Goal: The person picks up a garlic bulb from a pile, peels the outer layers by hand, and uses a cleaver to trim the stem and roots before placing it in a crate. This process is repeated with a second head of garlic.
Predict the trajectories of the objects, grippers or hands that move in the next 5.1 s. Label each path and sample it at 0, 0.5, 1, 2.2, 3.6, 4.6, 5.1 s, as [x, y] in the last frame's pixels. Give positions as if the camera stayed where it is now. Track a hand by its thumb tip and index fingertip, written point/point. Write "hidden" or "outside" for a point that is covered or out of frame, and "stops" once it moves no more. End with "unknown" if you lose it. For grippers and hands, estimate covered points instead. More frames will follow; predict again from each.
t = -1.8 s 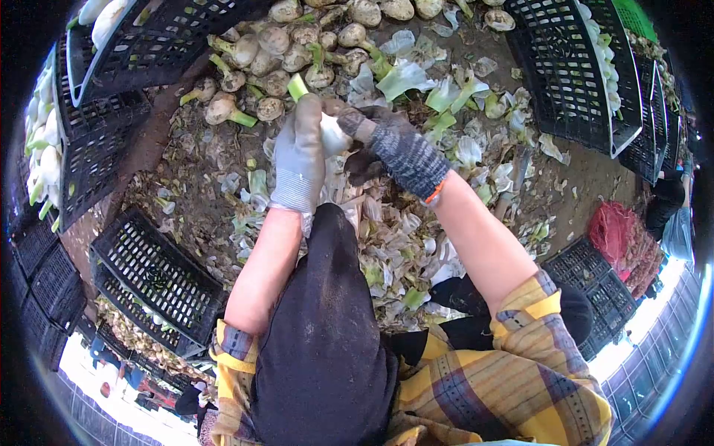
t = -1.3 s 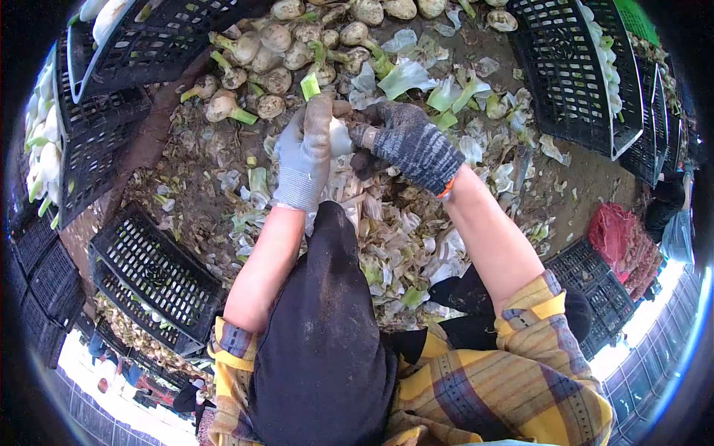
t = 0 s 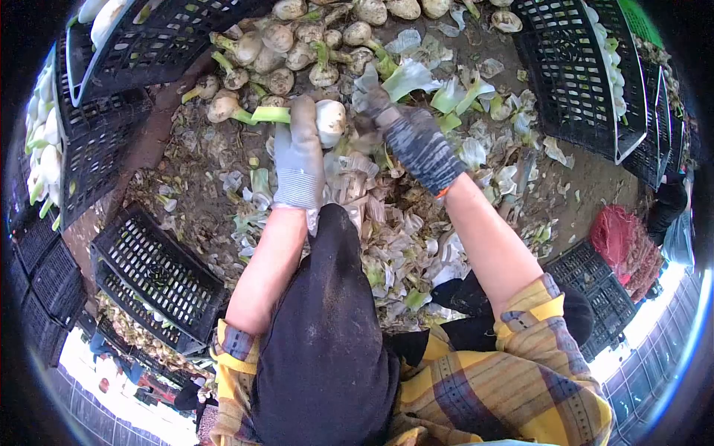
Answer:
garlic bulb with green stem: [329, 120] [332, 121] [327, 119] [318, 133] hidden hidden hidden
large garlic bulb with green stem: hidden hidden hidden hidden outside [408, 84] [371, 119]
left hand: [308, 94]/[323, 98] [311, 94]/[325, 100] [304, 94]/[323, 97] [294, 103]/[323, 103] [296, 58]/[324, 54] [383, 77]/[368, 64] [375, 99]/[358, 80]
right hand: [370, 108]/[367, 108] [356, 130]/[355, 126] [373, 109]/[370, 107] [344, 139]/[333, 122] [497, 3]/outside [439, 67]/[431, 69] [395, 114]/[394, 116]

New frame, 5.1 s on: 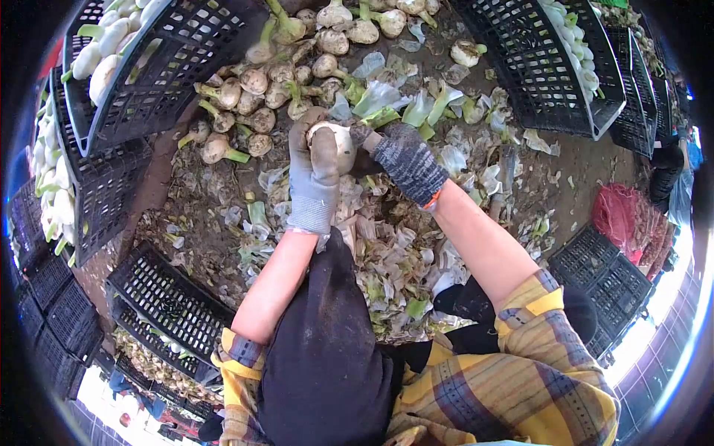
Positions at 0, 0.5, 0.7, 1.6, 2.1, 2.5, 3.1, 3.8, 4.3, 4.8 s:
large garlic bulb with green stem: [334, 146] [337, 153] [341, 157] [382, 328] outside outside outside outside [365, 391] [331, 389]
left hand: [329, 130]/[318, 114] [325, 134]/[317, 126] [310, 129]/[334, 133] [397, 388]/[423, 313] outside outside outside outside/[371, 443] [364, 407]/[347, 363] [300, 402]/[312, 361]
right hand: [354, 138]/[357, 139] [365, 157]/[364, 156] [368, 152]/[371, 149] [432, 298]/[413, 259] outside outside [409, 443]/[430, 421] outside/[390, 431] [393, 400]/[397, 376] [358, 400]/[343, 376]

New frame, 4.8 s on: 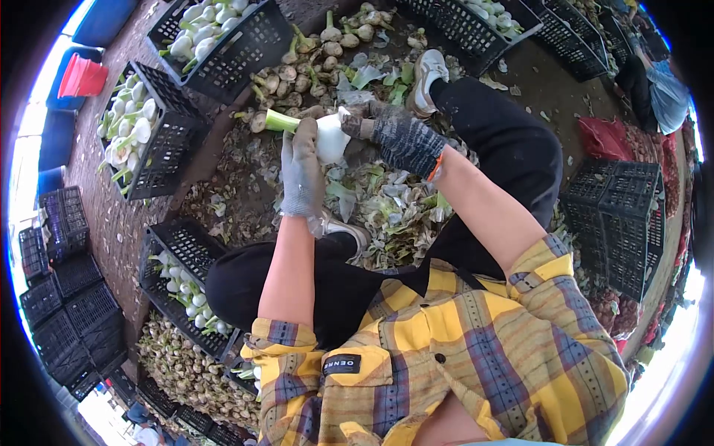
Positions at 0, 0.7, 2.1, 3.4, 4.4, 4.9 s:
large garlic bulb with green stem: [330, 137] [290, 149] [261, 102] hidden hidden hidden
small garlic bulb with green stem: hidden hidden hidden [289, 129] [277, 152] [280, 153]
left hand: [305, 117]/[318, 110] [261, 140]/[270, 127] [243, 155]/[242, 156] [255, 152]/[259, 149] [260, 147]/[264, 132] [262, 146]/[268, 135]
right hand: [347, 121]/[338, 122] [318, 109]/[308, 120] [258, 71]/[245, 88] [289, 126]/[289, 112] [286, 136]/[292, 147] [296, 145]/[296, 142]

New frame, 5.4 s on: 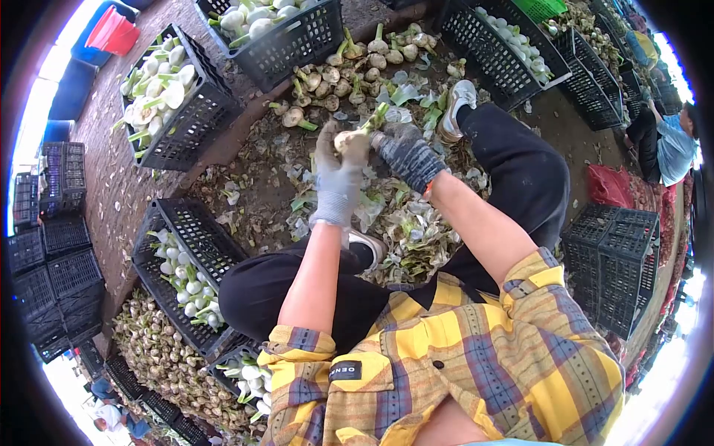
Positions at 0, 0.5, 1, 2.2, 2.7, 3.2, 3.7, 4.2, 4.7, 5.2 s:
small garlic bulb with green stem: [349, 143] [346, 144] [357, 143] [316, 148] [351, 162] [359, 165] [345, 155] [349, 155] [346, 153] [330, 160]
left hand: [353, 133]/[338, 126] [337, 133]/[346, 131] [343, 136]/[354, 130] [295, 151]/[313, 142] [323, 139]/[344, 132] [342, 140]/[354, 135] [326, 136]/[335, 135] [330, 134]/[340, 133] [329, 137]/[339, 136] [308, 148]/[325, 142]
right hand: [370, 137]/[368, 141] [375, 132]/[372, 131] [379, 129]/[368, 133] [424, 119]/[409, 114] [369, 154]/[368, 165] [373, 158]/[369, 159] [375, 155]/[374, 153] [373, 144]/[374, 141] [378, 143]/[371, 142] [373, 165]/[366, 137]

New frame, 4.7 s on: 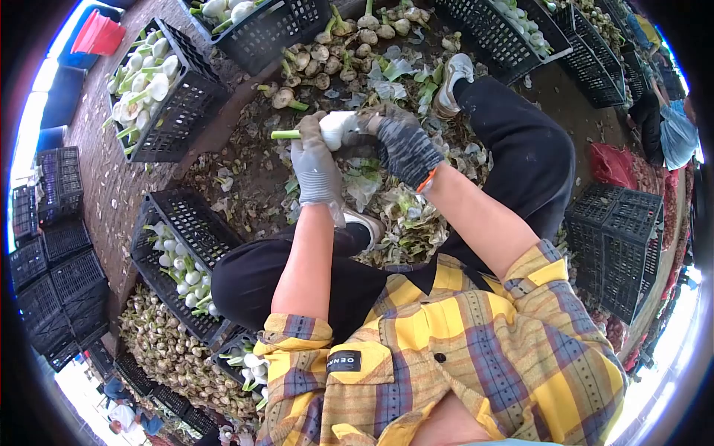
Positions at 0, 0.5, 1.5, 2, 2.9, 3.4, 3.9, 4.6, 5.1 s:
small garlic bulb with green stem: [331, 130] [316, 139] [167, 211] hidden hidden hidden hidden hidden hidden
garlic bulb with thick green stem: [282, 98] [282, 98] [282, 98] [282, 98] [286, 103] [372, 99] [419, 129] [393, 130] [396, 135]
left hand: [312, 115]/[324, 113] [293, 128]/[311, 120] [171, 198]/[170, 195] [209, 113]/[216, 119] [293, 96]/[269, 108] [375, 83]/[362, 90] [366, 119]/[330, 103] [388, 115]/[384, 103] [376, 110]/[389, 106]
right hand: [365, 118]/[358, 117] [361, 141]/[351, 111] [374, 170]/[371, 154] [371, 171]/[363, 160] [374, 149]/[368, 151] [395, 95]/[396, 96] [449, 114]/[441, 120] [421, 125]/[409, 136] [420, 120]/[408, 125]

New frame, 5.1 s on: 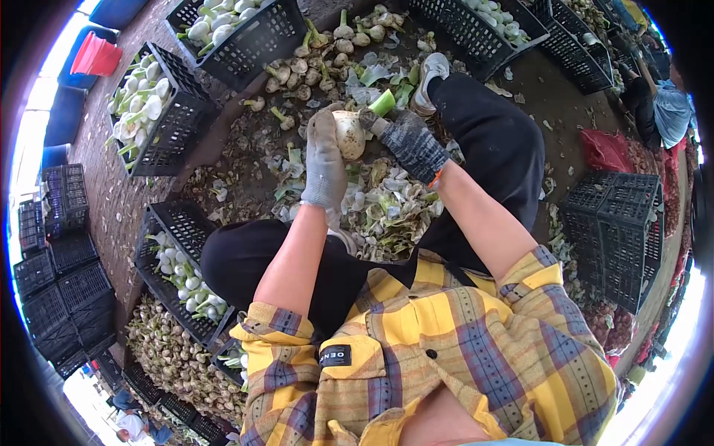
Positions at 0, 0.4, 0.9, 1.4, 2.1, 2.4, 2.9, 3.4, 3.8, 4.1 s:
garlic bulb with thick green stem: [348, 134] [343, 136] [341, 138] [352, 138] [345, 132] [350, 134] [351, 129] [318, 135] [305, 142] [337, 152]
left hand: [322, 113]/[340, 109] [313, 114]/[341, 116] [314, 117]/[347, 120] [337, 115]/[350, 115] [321, 115]/[354, 118] [325, 115]/[354, 110] [347, 128]/[331, 119] [295, 120]/[318, 117] [273, 124]/[299, 117] [320, 126]/[330, 120]
right hand: [365, 117]/[361, 124] [366, 134]/[368, 130] [374, 138]/[372, 131] [380, 126]/[378, 124] [385, 117]/[373, 115] [385, 110]/[373, 113] [375, 133]/[372, 114] [408, 100]/[395, 94] [388, 147]/[395, 138] [354, 147]/[368, 132]

